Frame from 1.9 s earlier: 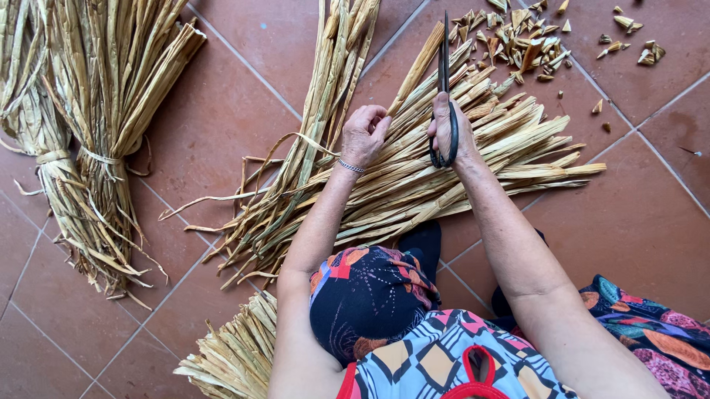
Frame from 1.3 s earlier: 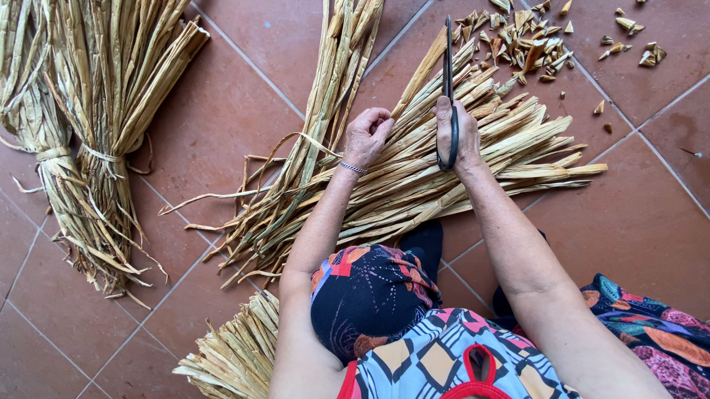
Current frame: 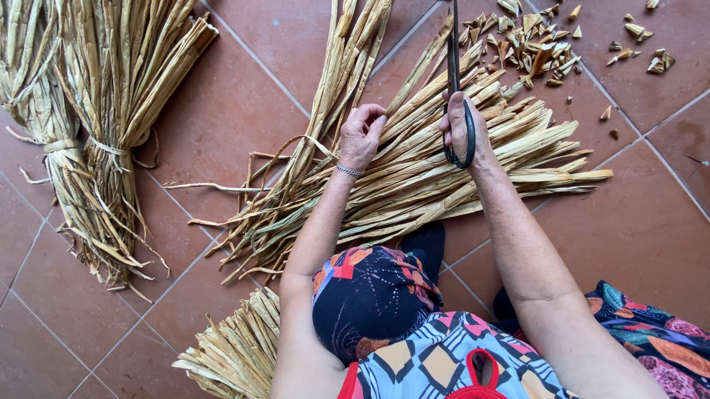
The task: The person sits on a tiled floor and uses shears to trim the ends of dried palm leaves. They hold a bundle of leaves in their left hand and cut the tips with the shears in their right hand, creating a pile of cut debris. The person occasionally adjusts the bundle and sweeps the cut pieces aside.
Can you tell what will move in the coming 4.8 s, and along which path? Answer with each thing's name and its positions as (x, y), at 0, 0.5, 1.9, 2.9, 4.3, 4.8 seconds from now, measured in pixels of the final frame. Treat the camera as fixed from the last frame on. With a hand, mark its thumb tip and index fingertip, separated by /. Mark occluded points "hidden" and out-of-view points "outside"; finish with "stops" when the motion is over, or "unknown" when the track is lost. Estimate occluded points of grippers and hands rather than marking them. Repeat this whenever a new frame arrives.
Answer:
large black shears: (456, 93) (459, 98) (454, 96) (444, 116) (458, 96) (472, 90)
left hand: (382, 118)/(382, 111) (388, 121)/(388, 115) (388, 123)/(385, 116) (336, 76)/(325, 73) (387, 130)/(386, 127) (387, 131)/(385, 123)
right hand: (457, 96)/(443, 96) (458, 98)/(443, 107) (453, 99)/(440, 100) (450, 106)/(429, 130) (456, 99)/(443, 103) (471, 97)/(454, 92)

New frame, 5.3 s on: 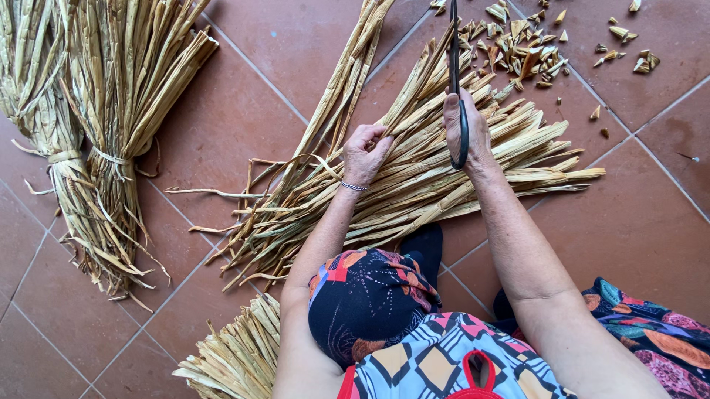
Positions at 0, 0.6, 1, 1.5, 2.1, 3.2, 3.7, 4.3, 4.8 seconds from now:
large black shears: (456, 91) (459, 97) (472, 96) (440, 103) (438, 93) (465, 96) (455, 106) (441, 102) (448, 99)
thin bunch of dried leaves: (337, 100) (337, 100) (343, 105) (355, 109) (351, 109) (351, 109) (355, 98) stops
left hand: (389, 140)/(386, 128) (392, 141)/(389, 133) (361, 104)/(352, 93) (350, 105)/(350, 104) (373, 137)/(376, 135) (387, 143)/(387, 142) (349, 101)/(346, 99) (371, 131)/(373, 129) (376, 138)/(378, 137)
right hand: (450, 97)/(448, 94) (457, 98)/(446, 106) (473, 98)/(453, 101) (438, 106)/(428, 109) (430, 97)/(427, 103) (461, 92)/(447, 102) (459, 104)/(438, 114) (435, 107)/(431, 111) (444, 105)/(440, 101)

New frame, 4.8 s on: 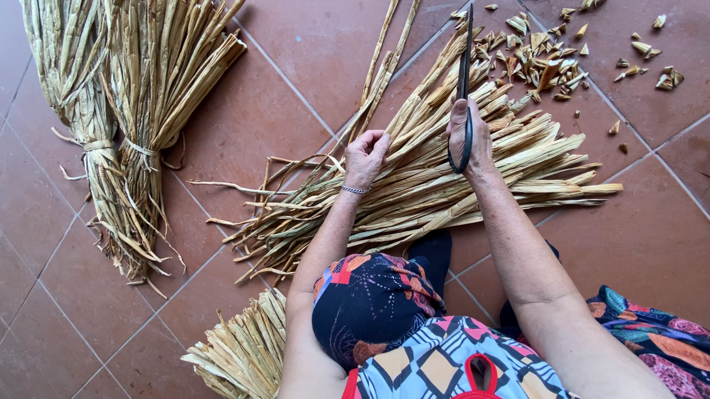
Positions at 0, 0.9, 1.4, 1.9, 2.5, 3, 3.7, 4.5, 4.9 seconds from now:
large black shears: (463, 98) (459, 97) (447, 97) (473, 83) (398, 29) (405, 73) (417, 88) (412, 98) (409, 97)
left hand: (387, 137)/(389, 136) (373, 129)/(378, 125) (370, 129)/(375, 124) (369, 130)/(369, 125) (421, 166)/(397, 128) (408, 151)/(408, 123) (359, 108)/(315, 83) (354, 61)/(350, 57) (355, 76)/(350, 76)
right hand: (459, 103)/(454, 100) (468, 103)/(446, 97) (445, 105)/(436, 98) (475, 87)/(452, 89) (408, 14)/(382, 27) (387, 61)/(391, 72) (403, 80)/(401, 82) (389, 73)/(388, 75) (390, 72)/(393, 76)

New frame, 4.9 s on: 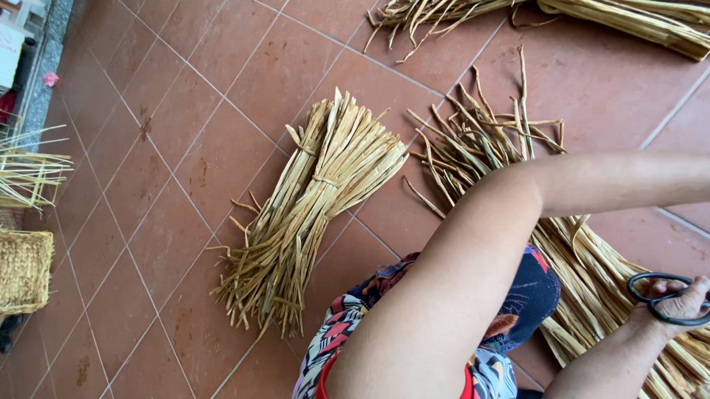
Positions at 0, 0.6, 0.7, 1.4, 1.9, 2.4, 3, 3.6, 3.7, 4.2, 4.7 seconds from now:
large black shears: (674, 299) (698, 305) (701, 306) outside (699, 273) outside outside outside outside outside (705, 239)
thin bunch of dried leaves: hidden (659, 231) (627, 238) outside (670, 179) (691, 197) (676, 194) (679, 202) (677, 202) (673, 199) (681, 209)
left hand: (697, 234)/(689, 225) (629, 229)/(628, 222) (624, 230)/(623, 223) outside (683, 191)/(684, 187) (678, 207)/(680, 203) (682, 191)/(683, 193) (678, 203)/(671, 208) (677, 202)/(669, 208) (695, 188)/(691, 200) (700, 202)/(691, 218)
right hand: outside/(704, 279) outside/(706, 283) outside/(708, 282) outside (705, 291)/(682, 255) outside outside outside outside/(708, 255) outside/(708, 238) (697, 240)/(694, 232)

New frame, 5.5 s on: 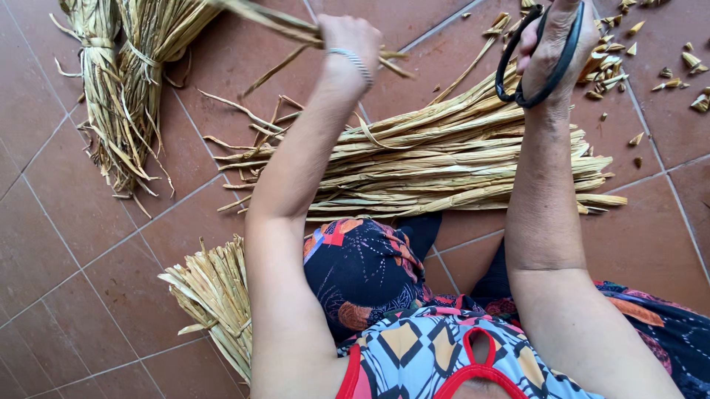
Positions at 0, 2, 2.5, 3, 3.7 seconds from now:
large black shears: (546, 44) hidden hidden (709, 166) hidden
large loose bundle of dried leaves: (427, 161) (427, 161) (427, 161) (427, 161) (487, 145)
left hand: (366, 49)/(361, 49) (430, 133)/(435, 133) (429, 60)/(439, 51) (381, 41)/(375, 14) (448, 209)/(457, 122)
right hand: (571, 0)/(537, 18) (548, 142)/(553, 101) (589, 90)/(574, 87) (646, 137)/(645, 129) (697, 181)/(703, 171)

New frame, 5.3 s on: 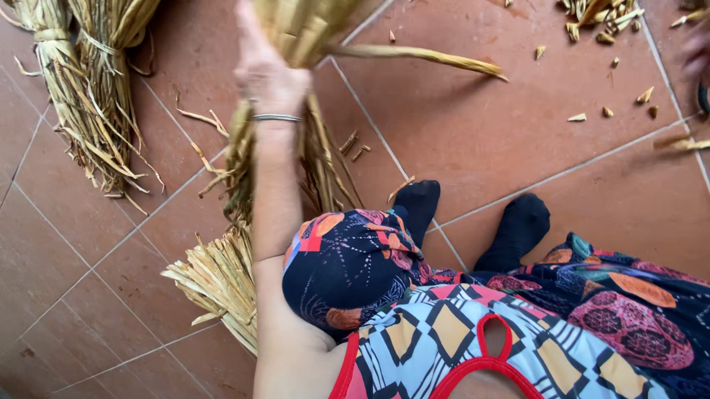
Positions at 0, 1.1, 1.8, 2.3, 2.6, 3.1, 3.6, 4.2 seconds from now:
large loose bundle of dried leaves: (286, 78) (365, 48) (365, 65) (353, 81) (330, 65) (373, 78) (367, 55) (349, 56)
single long dried leaf strip: hidden (597, 126) (522, 132) (523, 108) (528, 84) (461, 149) (452, 100) (361, 73)
left hand: (294, 62)/outside (387, 47)/(370, 11) (380, 118)/(335, 60) (378, 98)/(344, 48) (351, 74)/(335, 51) (395, 80)/(382, 55) (387, 72)/(369, 28) (340, 42)/(333, 29)
right hand: (656, 67)/(651, 62) (391, 69)/(394, 54) (453, 101)/(454, 85) (455, 100)/(462, 101) (484, 57)/(485, 67) (406, 79)/(401, 78) (422, 70)/(422, 70) (356, 59)/(352, 54)

